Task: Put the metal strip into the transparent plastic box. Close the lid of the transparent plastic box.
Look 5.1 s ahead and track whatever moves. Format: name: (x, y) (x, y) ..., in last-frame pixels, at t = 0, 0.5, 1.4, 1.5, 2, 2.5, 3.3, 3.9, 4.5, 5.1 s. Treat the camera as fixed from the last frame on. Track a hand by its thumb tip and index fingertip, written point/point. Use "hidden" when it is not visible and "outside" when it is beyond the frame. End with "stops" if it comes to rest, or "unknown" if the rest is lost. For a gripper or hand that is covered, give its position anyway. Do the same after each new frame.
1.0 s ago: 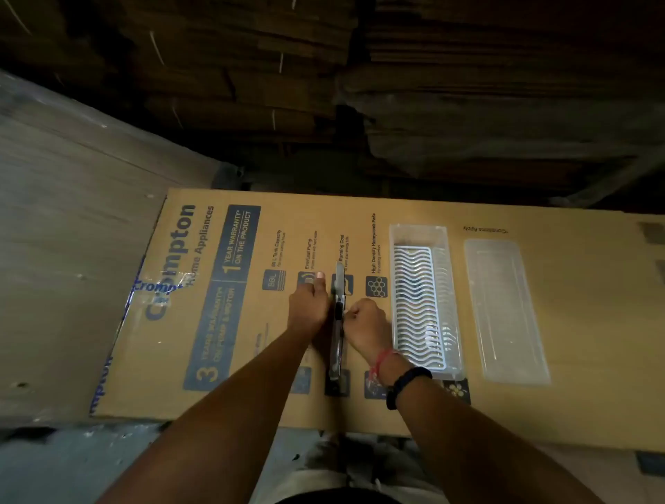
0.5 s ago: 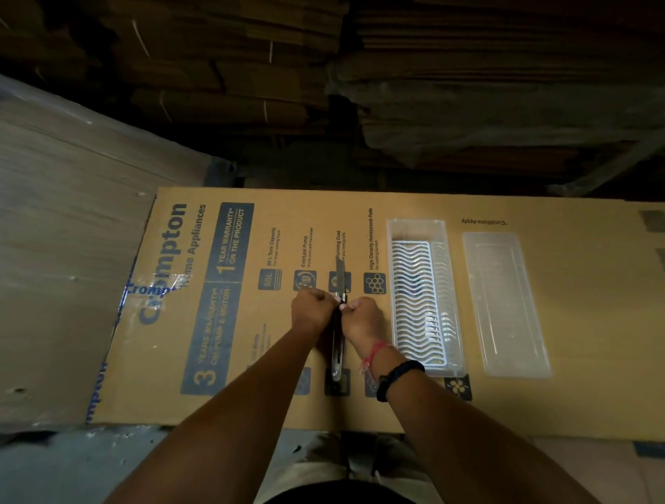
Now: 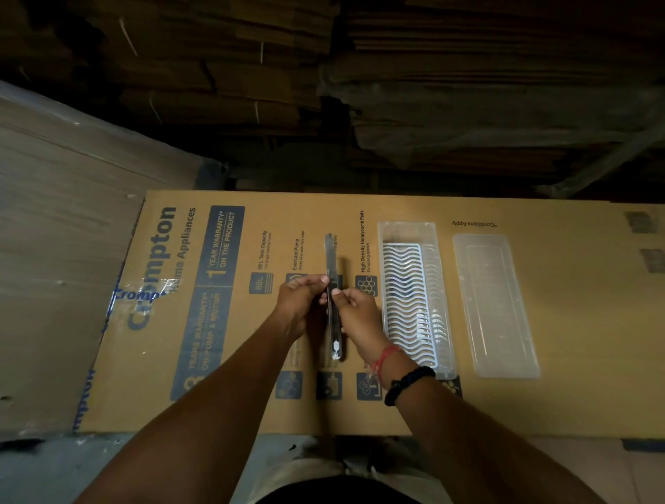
metal strip with black slider: (334, 297) (336, 293) (354, 276) (365, 272) (415, 287) (407, 292) stops
transparent plastic lid: (495, 303) (495, 303) (495, 303) (495, 303) (495, 303) (495, 303) (495, 303) (497, 301) (457, 286) (418, 294)
transparent plastic box with wavy insert: (415, 299) (415, 299) (415, 299) (415, 299) (415, 299) (414, 299) (425, 299) (430, 297) (424, 300) (421, 300)
left hand: (328, 283)/(330, 283) (329, 260)/(334, 265) (348, 268)/(353, 263) (358, 264)/(363, 259) (390, 259)/(387, 255) (386, 270)/(382, 264) (402, 250)/(389, 231) (459, 272)/(438, 243) (398, 260)/(372, 253) (383, 269)/(376, 300)
right hand: (333, 289)/(327, 303) (340, 312)/(339, 307) (341, 302)/(354, 295) (354, 298)/(365, 298) (413, 308)/(416, 309) (410, 299)/(410, 297) (482, 282)/(485, 279) (463, 315)/(496, 285) (425, 296)/(458, 263) (383, 306)/(417, 270)

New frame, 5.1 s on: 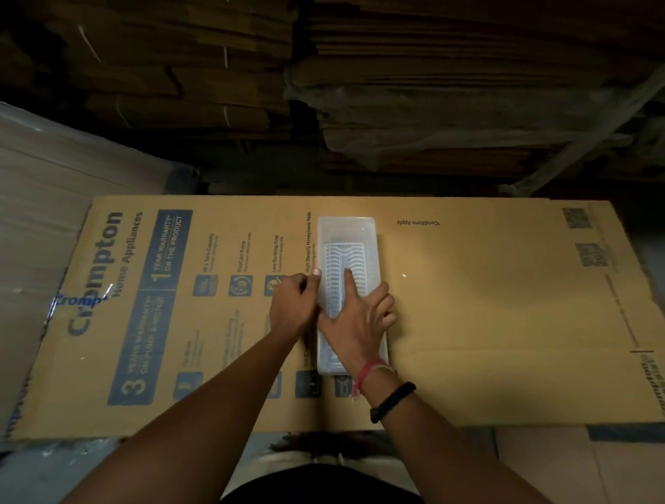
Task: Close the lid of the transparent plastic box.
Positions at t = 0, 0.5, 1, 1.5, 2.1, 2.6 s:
left hand: (316, 268)/(309, 299) (313, 281)/(319, 303) (315, 281)/(324, 306) (314, 284)/(324, 315) (311, 217)/(313, 235) (317, 217)/(320, 232)
right hand: (317, 305)/(351, 269) (360, 308)/(381, 293) (370, 312)/(376, 336) (367, 311)/(368, 339) (376, 233)/(371, 241) (369, 225)/(366, 233)

